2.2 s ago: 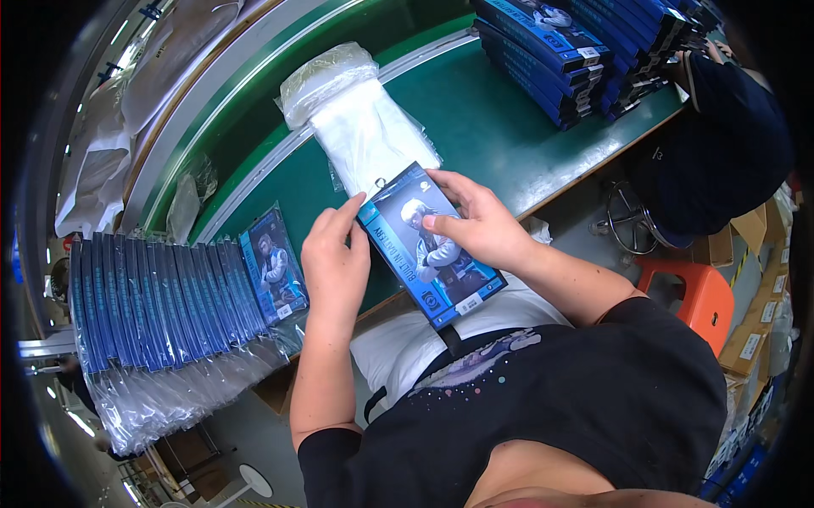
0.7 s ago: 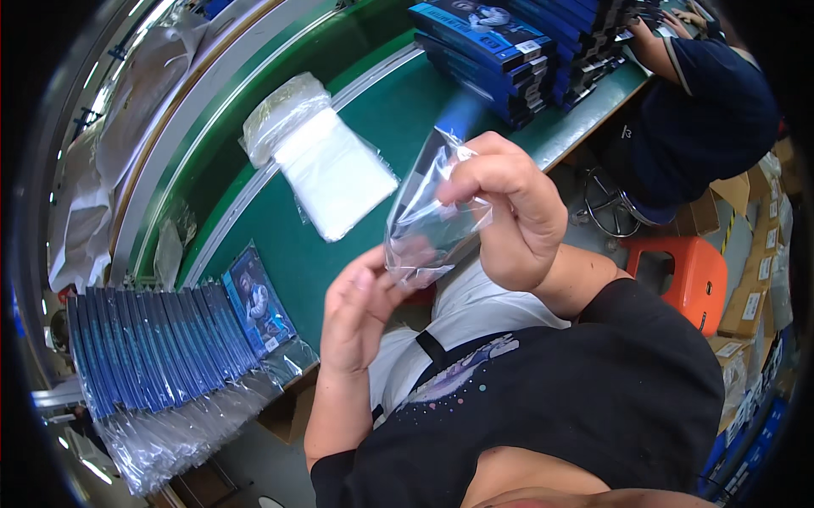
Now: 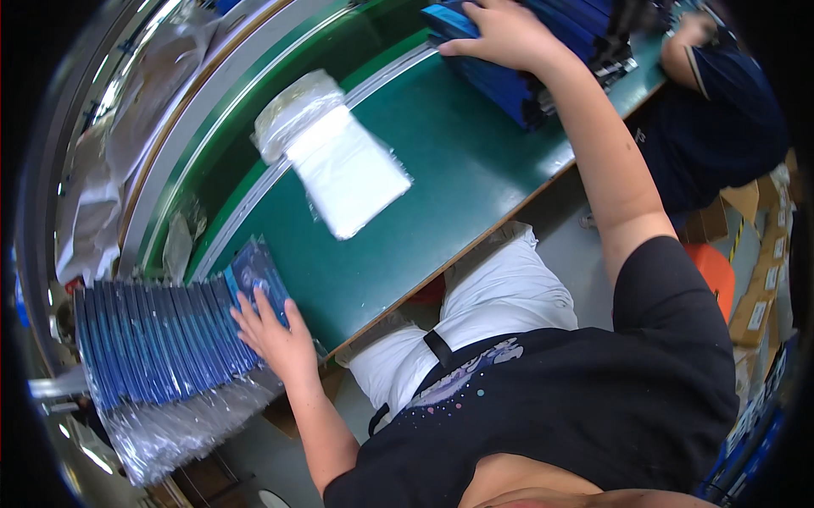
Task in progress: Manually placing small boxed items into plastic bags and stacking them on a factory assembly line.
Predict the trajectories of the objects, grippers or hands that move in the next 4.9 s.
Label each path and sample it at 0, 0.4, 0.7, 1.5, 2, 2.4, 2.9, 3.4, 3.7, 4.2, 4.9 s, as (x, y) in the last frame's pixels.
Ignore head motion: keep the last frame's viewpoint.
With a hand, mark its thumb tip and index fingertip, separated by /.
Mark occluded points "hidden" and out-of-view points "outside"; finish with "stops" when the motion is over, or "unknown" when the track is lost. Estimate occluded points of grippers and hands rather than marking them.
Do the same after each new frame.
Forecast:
blue battery box: (490, 32) (459, 96) (453, 95) (393, 255) (408, 241) (413, 239) (372, 255) (483, 186) (399, 238) (248, 289) (251, 295)
blue battery box: hidden (495, 37) (495, 37) (495, 37) (495, 37) (495, 37) (495, 37) (495, 37) (495, 37) (486, 38) (482, 135)
clear plastic bag: (346, 171) (346, 171) (347, 166) (343, 162) (342, 163) (349, 167) (329, 215) (450, 218) (393, 251) (254, 304) (257, 310)
left hand: (287, 304)/(256, 289) (352, 225)/(359, 206) (346, 220)/(347, 201) (335, 221)/(336, 208) (330, 230)/(331, 212) (349, 249)/(348, 221) (321, 234)/(332, 214) (367, 276)/(402, 231) (354, 302)/(348, 240) (279, 325)/(251, 289) (346, 220)/(345, 207)
right hand: (446, 45)/(465, 7) (465, 116)/(439, 73) (466, 127)/(452, 72) (378, 223)/(359, 214) (395, 209)/(381, 191) (398, 204)/(403, 188) (409, 278)/(385, 220) (445, 221)/(424, 225) (397, 332)/(375, 324) (452, 52)/(462, 13) (466, 102)/(416, 129)

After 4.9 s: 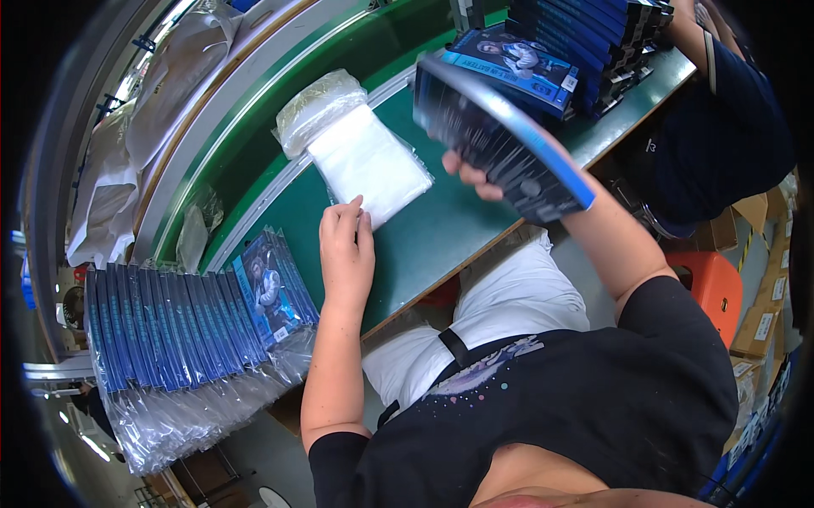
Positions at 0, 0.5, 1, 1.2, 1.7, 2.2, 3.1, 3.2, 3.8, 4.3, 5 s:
blue battery box: (499, 137) (415, 241) (424, 238) (427, 242) (415, 275) (361, 209) (511, 250) (513, 256) (416, 275) (257, 284) (257, 289)
blue battery box: (511, 61) (511, 61) (511, 61) (511, 61) (511, 61) (511, 61) (511, 61) (511, 61) (511, 61) (486, 57) (452, 135)
clear plastic bag: (369, 165) (369, 151) (372, 151) (377, 155) (355, 216) (391, 176) (523, 249) (521, 257) (417, 283) (263, 297) (262, 303)
clear plastic bag: hidden hidden hidden hidden (379, 162) (379, 162) (379, 162) (379, 162) (379, 162) (379, 162) (360, 166)
left hand: (364, 217)/(364, 205) (348, 214)/(348, 206) (350, 227)/(352, 215) (361, 245)/(365, 230) (348, 248)/(362, 230) (348, 299)/(372, 240) (370, 268)/(411, 230) (380, 278)/(411, 237) (363, 342)/(363, 273) (286, 310)/(256, 284) (361, 226)/(368, 205)
right hand: (486, 103)/(438, 129) (408, 216)/(386, 205) (414, 213)/(407, 174) (417, 220)/(409, 170) (415, 272)/(407, 237) (418, 299)/(388, 235) (403, 359)/(389, 349) (403, 370)/(381, 366) (447, 207)/(442, 203) (467, 76)/(479, 21) (454, 158)/(439, 96)

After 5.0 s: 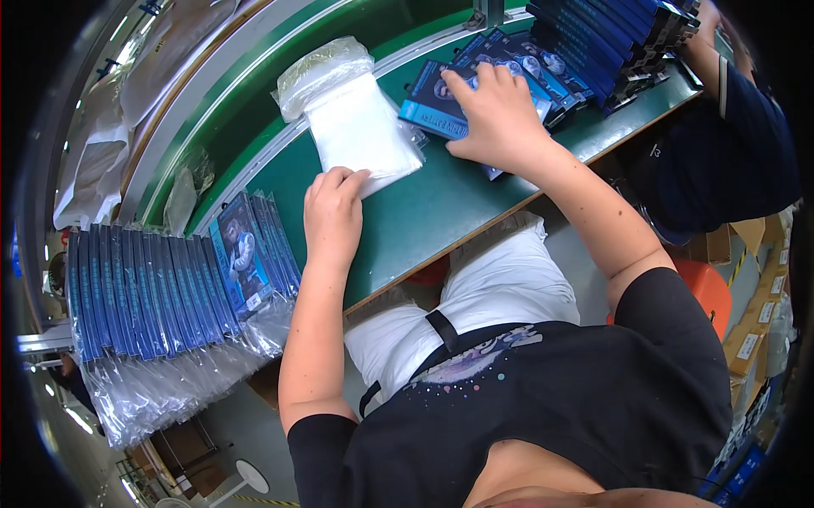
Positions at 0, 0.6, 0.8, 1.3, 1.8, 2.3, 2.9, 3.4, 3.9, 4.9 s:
blue battery box: (460, 112) (418, 236) (417, 218) (419, 216) (388, 239) (494, 146) (233, 256) stops
blue battery box: (502, 79) (482, 110) (482, 110) (482, 110) (482, 110) (482, 110) (470, 110) (458, 105) (411, 238) (417, 200)
clear plastic bag: (362, 133) (363, 128) (359, 126) (361, 135) (314, 178) (457, 186) (239, 272) stops
left hand: (356, 196)/(366, 175) (358, 182)/(359, 167) (345, 181)/(346, 169) (343, 193)/(344, 175) (323, 199)/(344, 182) (346, 226)/(401, 204) (271, 275)/(226, 262) (353, 192)/(356, 173) (350, 183)/(351, 169) (355, 201)/(342, 183)
right hand: (460, 135)/(452, 71) (409, 202)/(389, 176) (407, 190)/(390, 166) (413, 188)/(412, 146) (407, 255)/(412, 225) (449, 186)/(425, 189) (452, 147)/(467, 82) (450, 143)/(473, 58) (407, 200)/(384, 184) (414, 181)/(425, 171)

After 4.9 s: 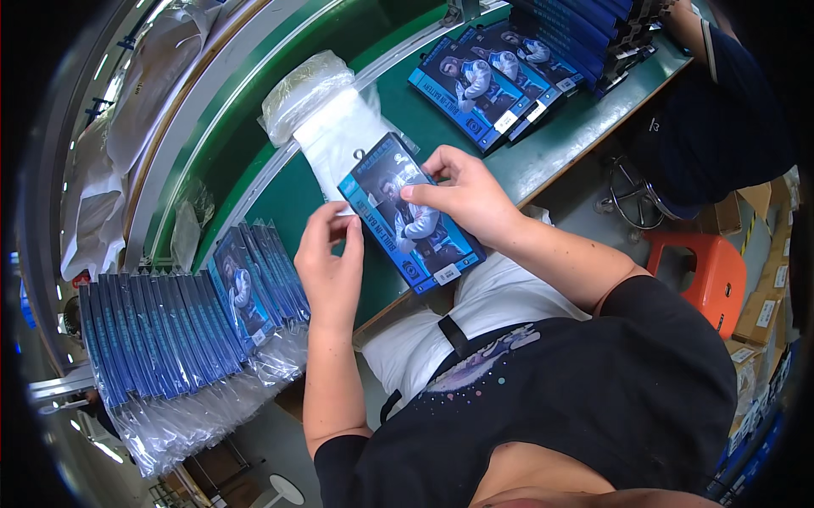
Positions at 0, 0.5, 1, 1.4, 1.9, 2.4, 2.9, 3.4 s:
blue battery box: (412, 212) (342, 218) (395, 207) (235, 295) stops
blue battery box: (469, 90) (469, 90) (469, 90) (461, 89) (455, 77) (443, 203) (398, 241) (407, 224)
clear plastic bag: (350, 146) (329, 206) (392, 221) (243, 311) stops
clear plastic bag: hidden (361, 132) (361, 132) (361, 132) (354, 156) (344, 158) (346, 144) (346, 143)
left hand: (350, 220)/(336, 204) (329, 219)/(345, 199) (324, 284)/(331, 239) (257, 314)/(224, 296) (348, 218)/(352, 198) (346, 214)/(349, 195) (336, 199)/(336, 190) (327, 199)/(329, 191)
right hand: (407, 193)/(417, 181) (419, 262)/(376, 156) (376, 331)/(346, 317) (442, 118)/(455, 41) (452, 102)/(465, 41) (453, 167)/(437, 174) (393, 206)/(369, 188) (400, 193)/(376, 174)

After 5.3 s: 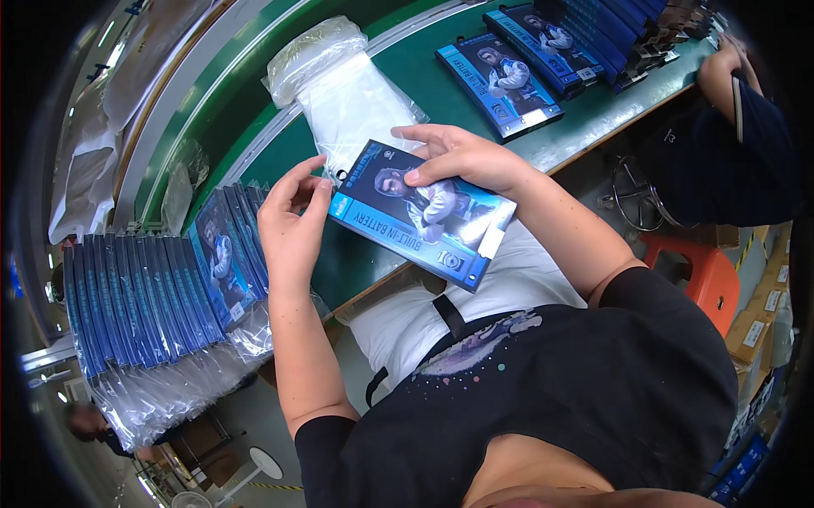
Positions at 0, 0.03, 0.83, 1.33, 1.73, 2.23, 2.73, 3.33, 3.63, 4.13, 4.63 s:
blue battery box: (422, 212) (421, 211) (415, 213) (408, 220) (365, 187) (464, 201) (379, 229) (210, 238) (212, 252) stops
blue battery box: (500, 83) (500, 83) (500, 83) (500, 83) (500, 83) (500, 83) (500, 83) (478, 89) (464, 99) (447, 225) (430, 188)
clear plastic bag: (356, 117) (356, 116) (353, 126) (349, 132) (328, 148) (451, 213) (371, 246) (218, 258) (219, 269) stops
left hand: (324, 185)/(320, 160) (324, 185)/(320, 160) (344, 211)/(347, 191) (334, 188)/(350, 180) (344, 187)/(355, 167) (377, 229)/(415, 189) (321, 298)/(320, 221) (242, 255)/(215, 224) (350, 187)/(356, 169) (358, 166)/(356, 152) (338, 168)/(341, 157)
right hand: (414, 183)/(393, 143) (411, 180)/(391, 143) (411, 186)/(402, 134) (404, 205)/(410, 162) (437, 248)/(415, 125) (414, 303)/(386, 296) (444, 130)/(445, 136) (459, 121)/(485, 68) (471, 85)/(467, 67) (446, 185)/(411, 163) (421, 159)/(403, 131)

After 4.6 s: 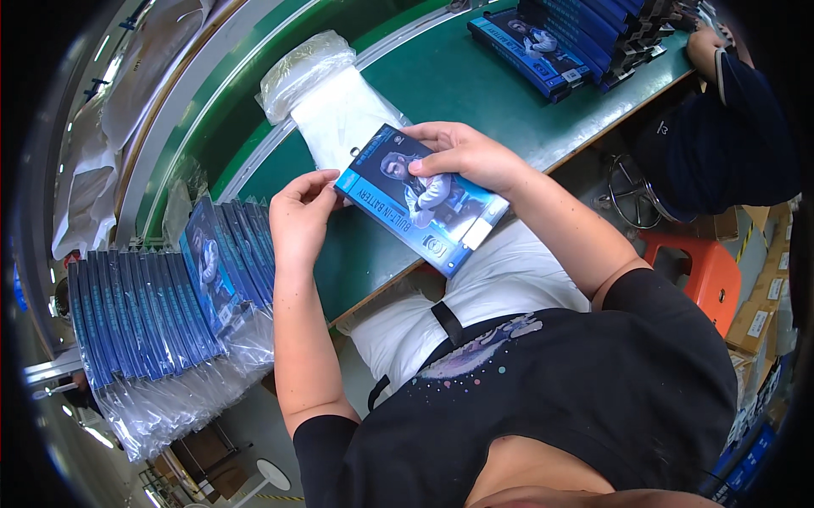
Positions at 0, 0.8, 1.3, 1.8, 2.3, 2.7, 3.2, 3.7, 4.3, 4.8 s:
blue battery box: (421, 198) (359, 194) (470, 196) (376, 222) (200, 255) (200, 263) stops
blue battery box: (532, 47) (532, 47) (532, 47) (532, 47) (517, 52) (497, 85) (458, 152) (427, 214) (416, 202) (396, 218)
blue battery box: hidden hidden hidden hidden hidden (559, 73) (503, 86) stops
clear plastic bag: (346, 124) (315, 180) (442, 225) (366, 238) (208, 273) (208, 280) stops
clear plastic bag: hidden (349, 130) (349, 130) (349, 130) (349, 130) (349, 130) (350, 131) (347, 125) (348, 124) (329, 168)
left hand: (332, 183)/(334, 172) (317, 169)/(332, 156) (384, 194)/(432, 174) (329, 296)/(323, 225) (212, 284)/(189, 271) (336, 222)/(334, 197) (344, 183)/(344, 167) (333, 184)/(335, 176) (332, 193)/(336, 176) (325, 183)/(340, 170)
right hand: (411, 171)/(393, 143) (431, 239)/(405, 148) (448, 198)/(424, 189) (432, 141)/(423, 134) (485, 95)/(513, 59) (472, 112)/(508, 49) (473, 130)/(454, 107) (416, 191)/(387, 161) (404, 180)/(396, 145) (393, 205)/(399, 195)

